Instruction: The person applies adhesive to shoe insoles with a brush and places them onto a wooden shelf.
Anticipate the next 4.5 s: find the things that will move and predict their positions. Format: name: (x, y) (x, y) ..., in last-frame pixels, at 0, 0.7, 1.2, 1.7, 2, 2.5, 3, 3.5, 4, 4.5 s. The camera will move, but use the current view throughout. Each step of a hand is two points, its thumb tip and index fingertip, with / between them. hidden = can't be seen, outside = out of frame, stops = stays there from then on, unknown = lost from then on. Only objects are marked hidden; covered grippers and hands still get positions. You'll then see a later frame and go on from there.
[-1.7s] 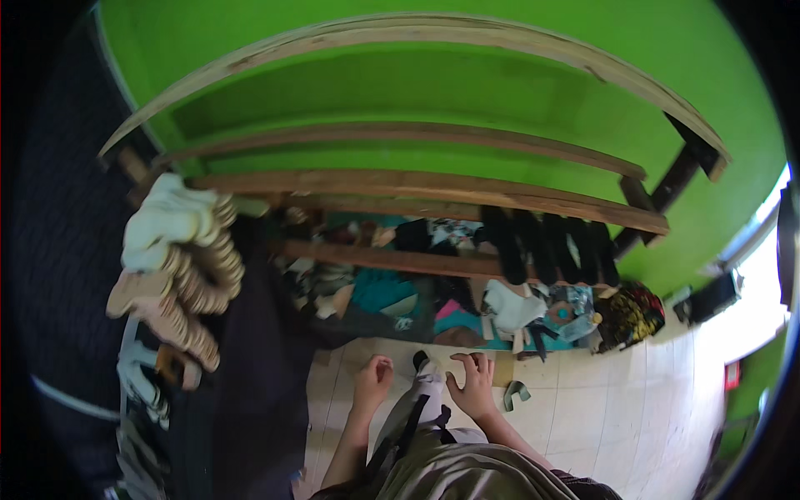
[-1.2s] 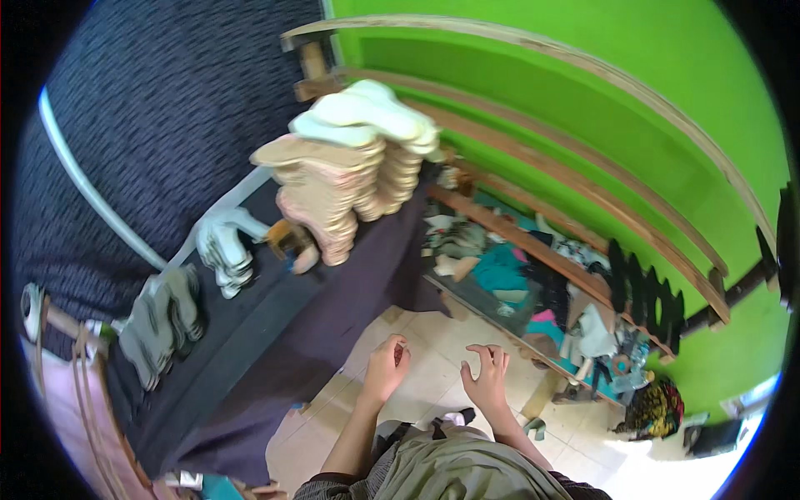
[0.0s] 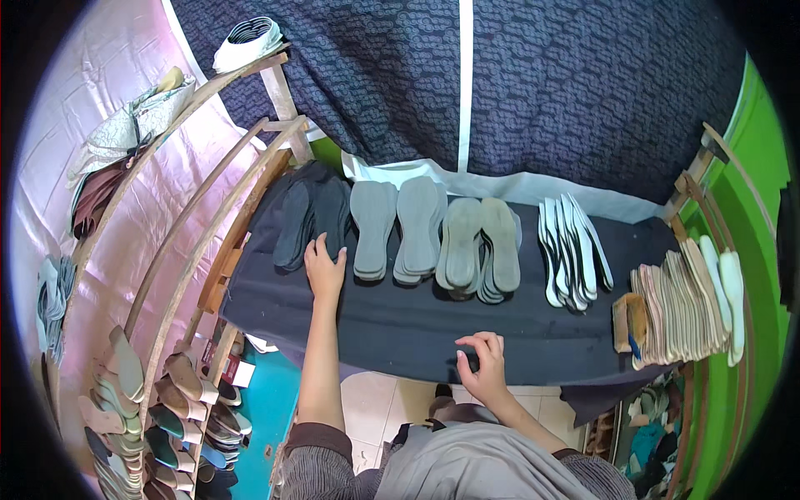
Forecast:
black insole: (330, 217) (349, 229) (452, 310) (536, 332) (571, 337) (566, 328) (566, 336) stops
blue-handled glue brush: (632, 343) (632, 343) (632, 343) (632, 343) (632, 338) (653, 328) (614, 310) (599, 337) (616, 304) (605, 330)
left hand: (341, 251)/(323, 236) (350, 306)/(328, 282) (435, 332)/(431, 304) (518, 327)/(530, 319) (540, 322)/(571, 327) (536, 318)/(566, 317) (538, 323)/(566, 328) stops
right hand: (463, 355)/(463, 344) (390, 300)/(387, 275) (460, 321)/(462, 324) (621, 369)/(650, 357) (625, 352)/(637, 340) (647, 347)/(656, 330) (609, 325)/(614, 311) (599, 343)/(600, 334) (605, 327)/(609, 314) (608, 337)/(609, 325)

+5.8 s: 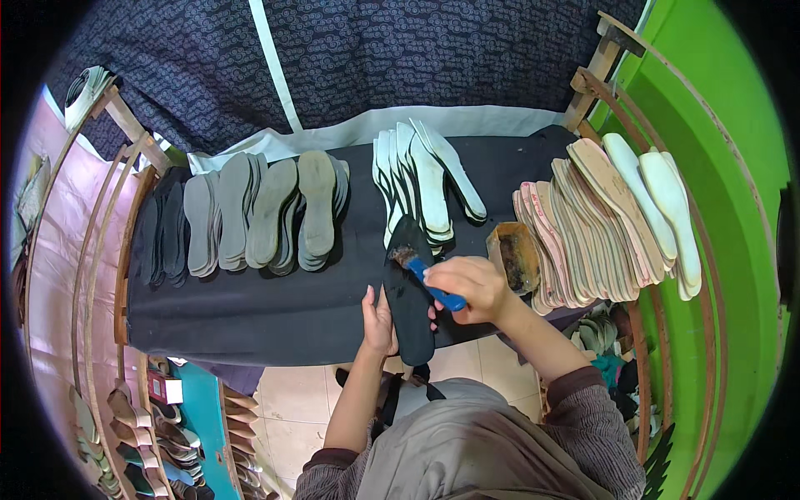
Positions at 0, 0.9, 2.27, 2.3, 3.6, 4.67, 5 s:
black insole: (409, 290) (405, 281) (398, 290) (398, 290) (399, 290) (387, 285) (383, 283)
blue-handled glue brush: (428, 278) (423, 340) (437, 268) (433, 276) (438, 276) (429, 342) (428, 327)
left hand: (368, 283)/(423, 277) (359, 284)/(403, 264) (369, 290)/(411, 280) (369, 289)/(411, 278) (361, 288)/(409, 276) (357, 289)/(395, 270) (356, 289)/(383, 268)
right hand: (440, 306)/(428, 287) (432, 358)/(425, 343) (438, 308)/(431, 291) (438, 313)/(429, 295) (451, 290)/(445, 271) (433, 360)/(430, 345) (430, 344)/(431, 329)

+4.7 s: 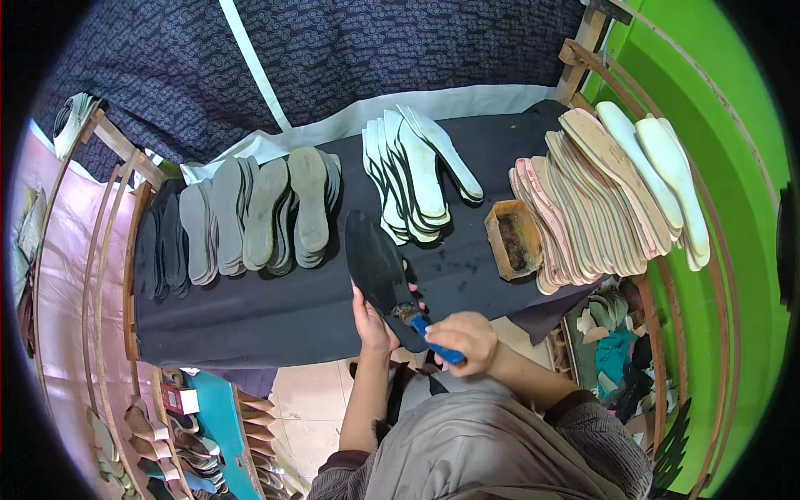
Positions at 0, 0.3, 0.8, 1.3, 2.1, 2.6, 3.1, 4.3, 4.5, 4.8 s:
blue-handled glue brush: (429, 334) (426, 318) (423, 308) (430, 289) (432, 304) (434, 306) (434, 341) (425, 330) (437, 351) (439, 329)
left hand: (352, 286)/(389, 262) (351, 286)/(377, 261) (352, 285)/(381, 261) (349, 287)/(372, 265) (353, 288)/(367, 263) (355, 288)/(369, 265) (351, 285)/(369, 259) (346, 286)/(364, 259) (340, 289)/(363, 261) (341, 288)/(370, 260)
right hand: (435, 352)/(429, 337) (430, 335)/(428, 320) (436, 320)/(429, 309) (438, 296)/(445, 283) (440, 295)/(446, 288) (434, 306)/(439, 297) (446, 350)/(437, 338) (438, 341)/(430, 332) (448, 359)/(440, 347) (453, 336)/(444, 328)

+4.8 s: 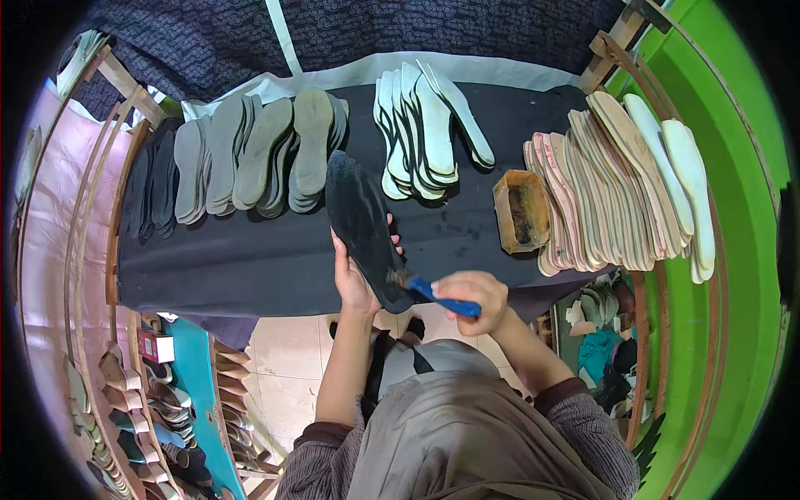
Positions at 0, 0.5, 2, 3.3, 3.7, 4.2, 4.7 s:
blue-handled glue brush: (432, 292) (430, 306) (434, 288) (419, 220) (412, 213) (434, 227) (552, 232)
left hand: (333, 237)/(367, 211) (338, 237)/(350, 210) (341, 236)/(347, 207) (344, 239)/(352, 209) (344, 240)/(352, 210) (348, 241)/(356, 210) (347, 237)/(360, 207)
right hand: (446, 303)/(439, 292) (437, 320)/(432, 304) (441, 297)/(439, 283) (430, 242)/(422, 227) (423, 239)/(418, 222) (450, 244)/(442, 230) (562, 254)/(560, 237)

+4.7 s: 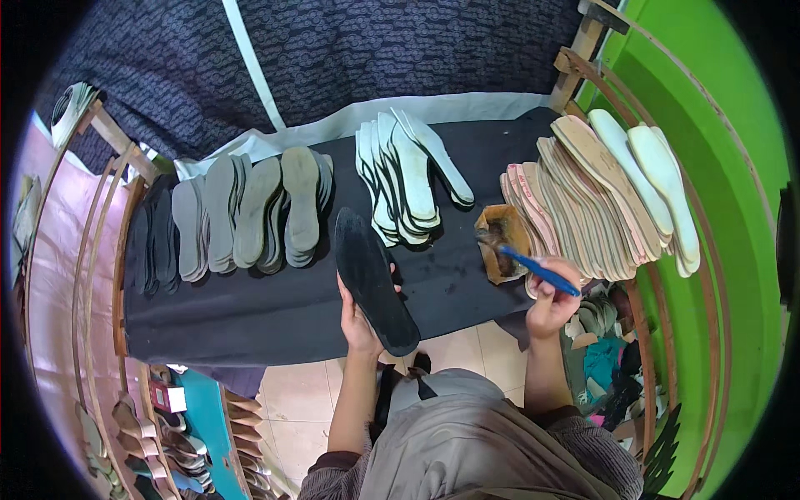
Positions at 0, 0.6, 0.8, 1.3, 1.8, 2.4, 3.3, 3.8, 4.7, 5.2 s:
black insole: (371, 281) (391, 291) (385, 305) (473, 385) (588, 458) (643, 436) (649, 414) (661, 422) (661, 422) hidden
blue-handled glue brush: (528, 262) (503, 263) (503, 274) stops
left hand: (343, 287)/(352, 258) (361, 285)/(385, 264) (353, 293)/(390, 280) (445, 366)/(471, 345) (581, 441)/(593, 421) (639, 419)/(643, 403) (639, 388)/(639, 384) (655, 407)/(656, 402) (463, 405)/(461, 401) (219, 309)/(215, 309)
right hand: (542, 280)/(539, 264) (505, 290)/(513, 258) (508, 322)/(533, 290) (413, 432)/(472, 417) (523, 481)/(563, 479) (604, 458)/(627, 462) (631, 434)/(649, 438) (626, 446)/(641, 446) (500, 422)/(515, 408) (318, 331)/(316, 311)

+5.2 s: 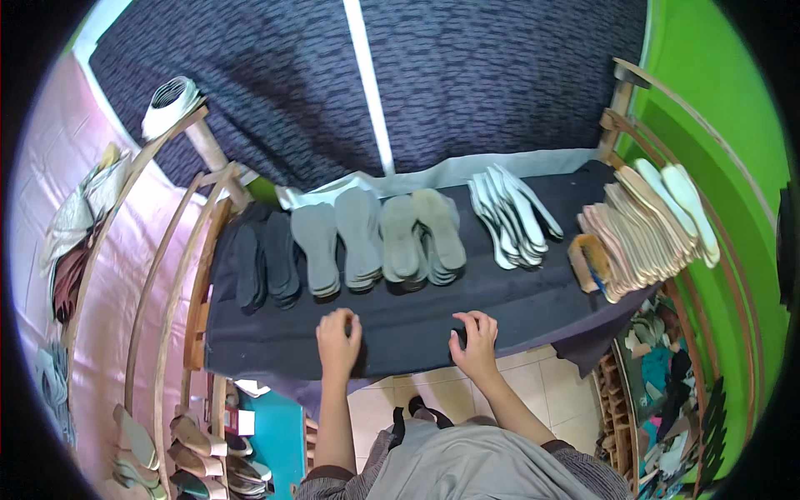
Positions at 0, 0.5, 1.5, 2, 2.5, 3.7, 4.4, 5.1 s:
blue-handled glue brush: (598, 280) (598, 280) (598, 280) (598, 280) (592, 278) (504, 252) (502, 270) (497, 301)
black insole: (280, 254) (280, 254) (399, 277) (445, 302) (462, 305) (471, 306) (478, 311) (481, 304)
left hand: (356, 321)/(351, 320) (294, 274)/(275, 264) (402, 348)/(371, 327) (439, 300)/(441, 286) (456, 296)/(467, 288) (450, 301)/(486, 298) stops
right hand: (457, 337)/(459, 317) (402, 319)/(401, 303) (386, 292)/(381, 285) (489, 307)/(499, 294) (588, 294)/(596, 273) (523, 285)/(509, 270) (520, 297)/(507, 283) (515, 315)/(505, 300)

